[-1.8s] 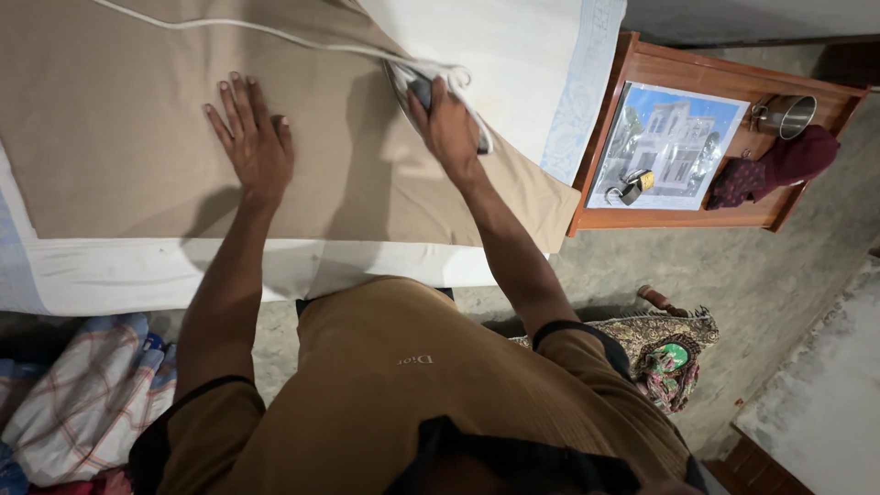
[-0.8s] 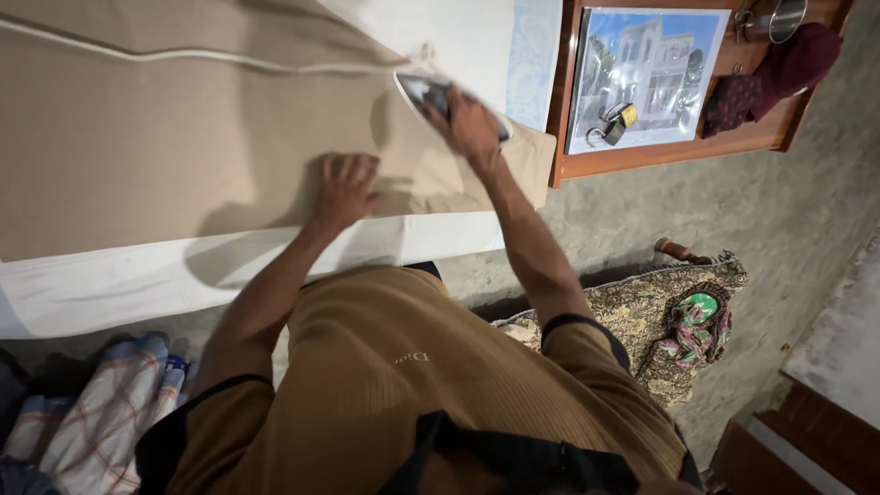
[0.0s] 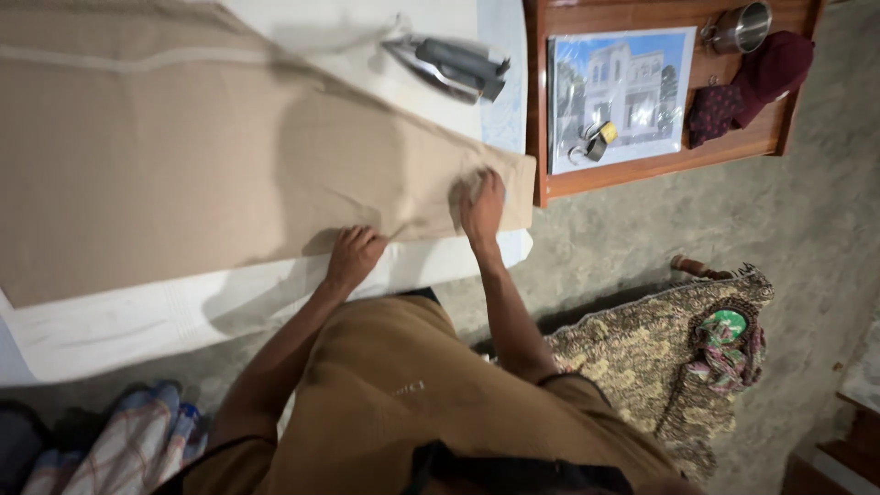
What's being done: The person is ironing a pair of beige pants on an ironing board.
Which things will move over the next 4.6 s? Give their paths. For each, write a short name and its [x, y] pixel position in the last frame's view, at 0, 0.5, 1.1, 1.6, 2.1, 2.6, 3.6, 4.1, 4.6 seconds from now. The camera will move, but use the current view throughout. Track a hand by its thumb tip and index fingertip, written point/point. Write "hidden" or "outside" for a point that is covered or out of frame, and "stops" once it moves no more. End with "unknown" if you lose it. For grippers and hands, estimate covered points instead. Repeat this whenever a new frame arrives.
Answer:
beige pants: [241, 165] [249, 154] [197, 185] [184, 195] [183, 189] [162, 193] [187, 172] [196, 186] [202, 192]
left hand: [383, 248]/[385, 245] [390, 242]/[389, 239] [293, 247]/[288, 228] outside [228, 301]/[237, 294] [74, 265]/[13, 259] [81, 283]/[70, 296] [15, 293]/[15, 318] [14, 307]/[31, 311]
right hand: [465, 190]/[480, 171] [512, 208]/[540, 200] [313, 274]/[311, 242] [282, 260]/[299, 235] [157, 272]/[157, 263] [201, 262]/[210, 262] [386, 254]/[404, 259] [428, 245]/[426, 256] [434, 244]/[431, 254]

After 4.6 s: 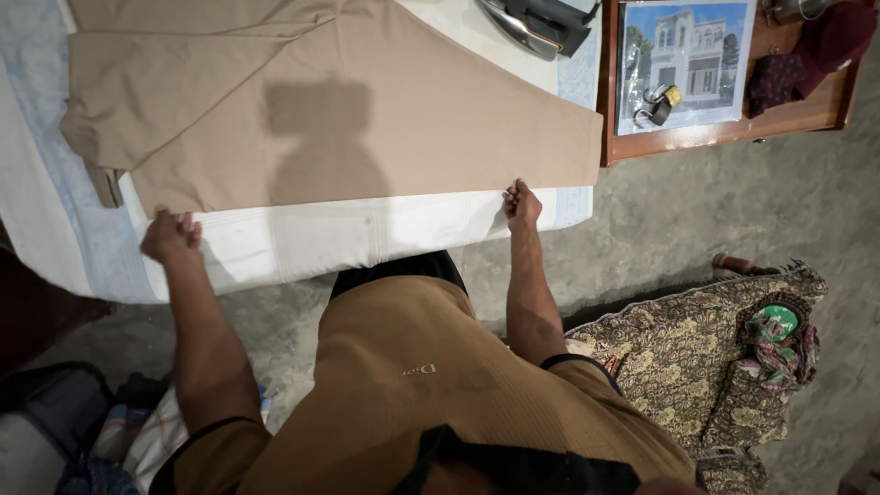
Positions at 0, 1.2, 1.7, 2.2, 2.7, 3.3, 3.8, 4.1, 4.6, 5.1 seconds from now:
beige pants: [323, 110] [331, 119] [333, 114] [340, 114] [359, 114] [345, 109] [365, 99] [330, 106] [290, 112] [291, 110]
left hand: [156, 208]/[168, 214] [284, 214]/[278, 219] [285, 214]/[287, 218] [348, 205]/[344, 208] [351, 207]/[348, 211] [406, 186]/[395, 168] [441, 168]/[433, 136] [368, 190]/[349, 163] [120, 199]/[80, 192] [114, 188]/[112, 188]
right hand: [519, 177]/[516, 186] [498, 193]/[495, 201] [522, 190]/[515, 199] [577, 185]/[573, 191] [581, 192]/[572, 202] [516, 175]/[521, 184] [531, 165]/[542, 149] [450, 185]/[450, 172] [330, 201]/[343, 209] [331, 202]/[329, 208]

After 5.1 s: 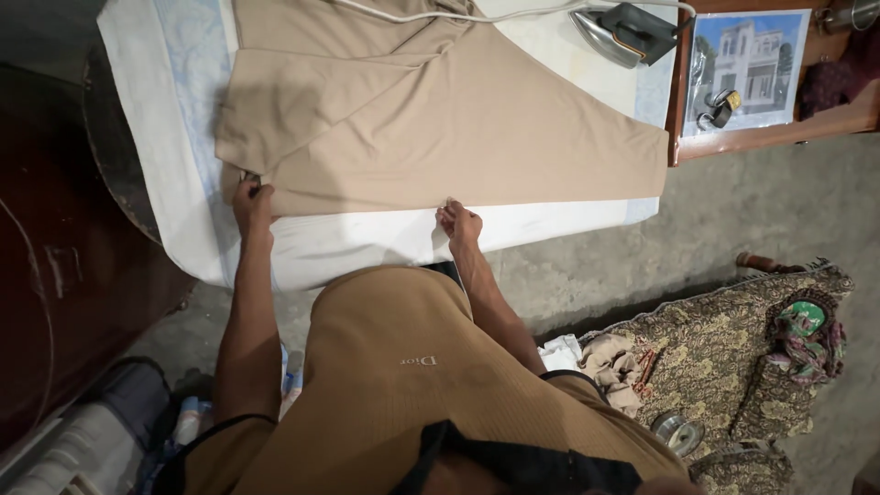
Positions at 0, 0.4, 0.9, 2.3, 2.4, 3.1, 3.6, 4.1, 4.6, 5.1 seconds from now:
beige pants: [426, 117] [427, 111] [405, 121] [392, 123] [394, 124] [374, 117] [371, 114] [375, 119] stops
left hand: [273, 186]/[267, 187] [263, 154]/[260, 155] [229, 175]/[223, 171] [203, 16]/[196, 21] [200, 14]/[194, 23] [172, 20]/[153, 13] [317, 121]/[312, 93] [353, 167]/[343, 129] [357, 170]/[346, 130] [395, 169]/[389, 136]
right hand: [452, 199]/[449, 205] [447, 192]/[445, 198] [428, 197]/[430, 210] [297, 5]/outside outside [283, 6]/outside [444, 87]/[453, 72] [418, 44]/[408, 10] [411, 50]/[422, 16] [514, 136]/[530, 114]

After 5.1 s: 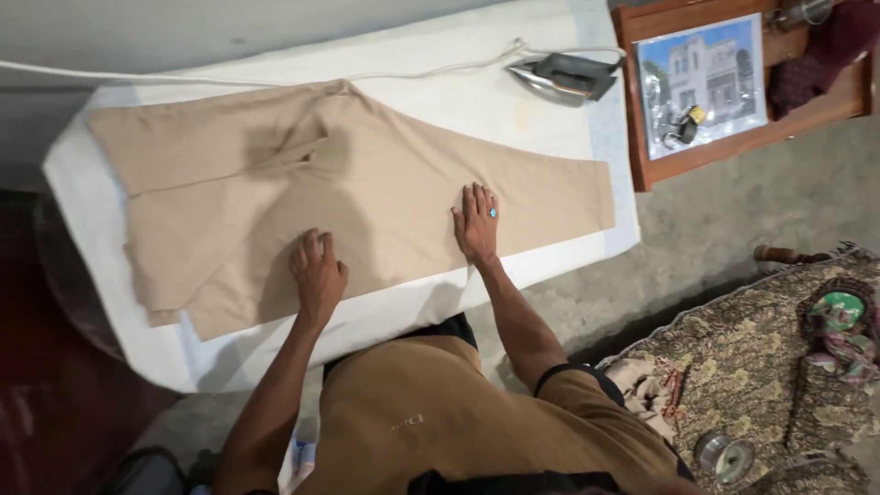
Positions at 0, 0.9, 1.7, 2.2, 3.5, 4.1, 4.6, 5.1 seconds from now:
grey iron with white cord: [565, 77] [552, 81] [490, 207] [502, 195] [476, 149] [415, 131] [421, 131] [391, 134]
left hand: [338, 263]/[326, 234] [477, 248]/[468, 214] [435, 269]/[413, 240] [448, 189]/[457, 172] [423, 129]/[401, 98] [368, 145]/[363, 125] [381, 187]/[357, 166] [328, 209]/[298, 193]
right hand: [455, 209]/[469, 186] [579, 82]/[587, 54] [509, 218]/[511, 204] [513, 198]/[520, 182] [470, 133]/[485, 126] [434, 122]/[428, 102] [421, 136]/[433, 103] [371, 128]/[382, 112]

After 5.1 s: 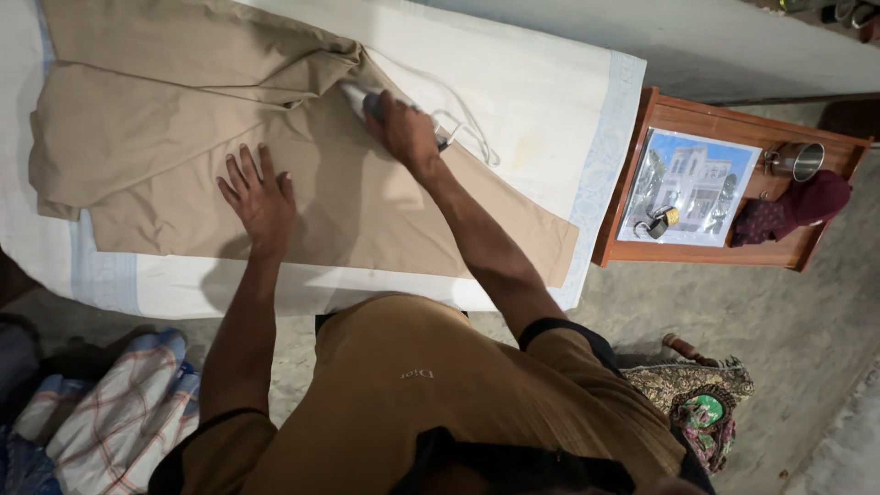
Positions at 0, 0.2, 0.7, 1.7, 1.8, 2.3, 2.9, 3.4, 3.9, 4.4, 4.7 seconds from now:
grey iron with white cord: [390, 117] [386, 118] [476, 176] [475, 148] [472, 144] [532, 195] [532, 198] [485, 234] [533, 233] stops
left hand: [290, 175]/[262, 146] [281, 178]/[253, 150] [403, 159]/[399, 123] [409, 145]/[404, 108] [409, 145]/[405, 108] [429, 154]/[424, 119] [470, 169]/[476, 137] [452, 174]/[457, 145] [471, 170]/[470, 137] [503, 133]/[504, 127] [573, 88]/[569, 94]
right hand: [368, 113]/[386, 100] [367, 114]/[387, 106] [461, 170]/[481, 165] [460, 146]/[478, 141] [457, 141]/[474, 137] [523, 208]/[539, 188] [522, 211]/[545, 195] [474, 240]/[479, 228] [523, 232]/[537, 226] stops

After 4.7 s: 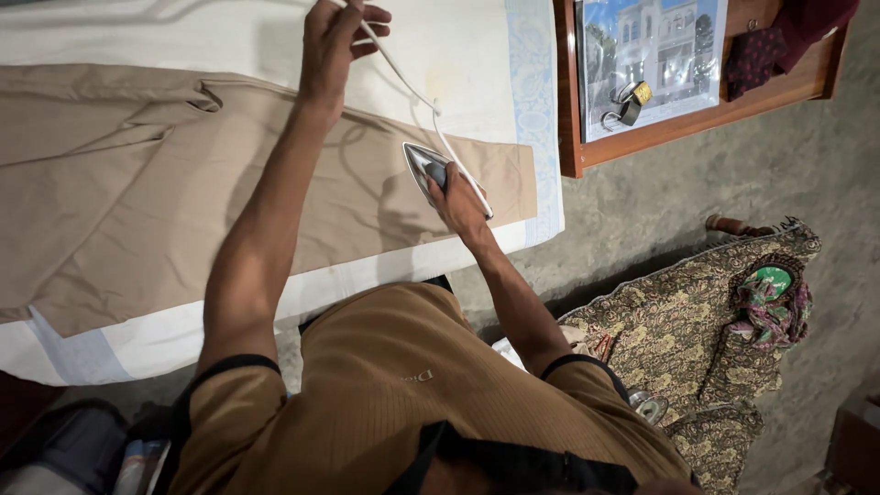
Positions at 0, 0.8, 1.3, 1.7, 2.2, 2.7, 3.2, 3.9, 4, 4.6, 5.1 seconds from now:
grey iron with white cord: [441, 180] [422, 183] [409, 144] [401, 177] [311, 246] [248, 180] [223, 249] [154, 240] [134, 260] [64, 236] [26, 284]
left hand: outside/[370, 8] [318, 170]/[315, 144] [322, 159]/[295, 122] [297, 185]/[270, 151] [207, 259]/[167, 238] [183, 278]/[140, 257] [142, 292]/[95, 276] [114, 298]/[62, 286] [83, 303]/[22, 292] [5, 326]/outside outside
right hand: [428, 179]/[446, 172] [407, 181]/[424, 178] [390, 150]/[402, 135] [386, 182]/[398, 165] [301, 271]/[293, 238] [224, 178]/[249, 160] [202, 269]/[203, 237] [137, 250]/[154, 221] [117, 277]/[131, 251] [26, 242]/[52, 215] outside/[11, 271]

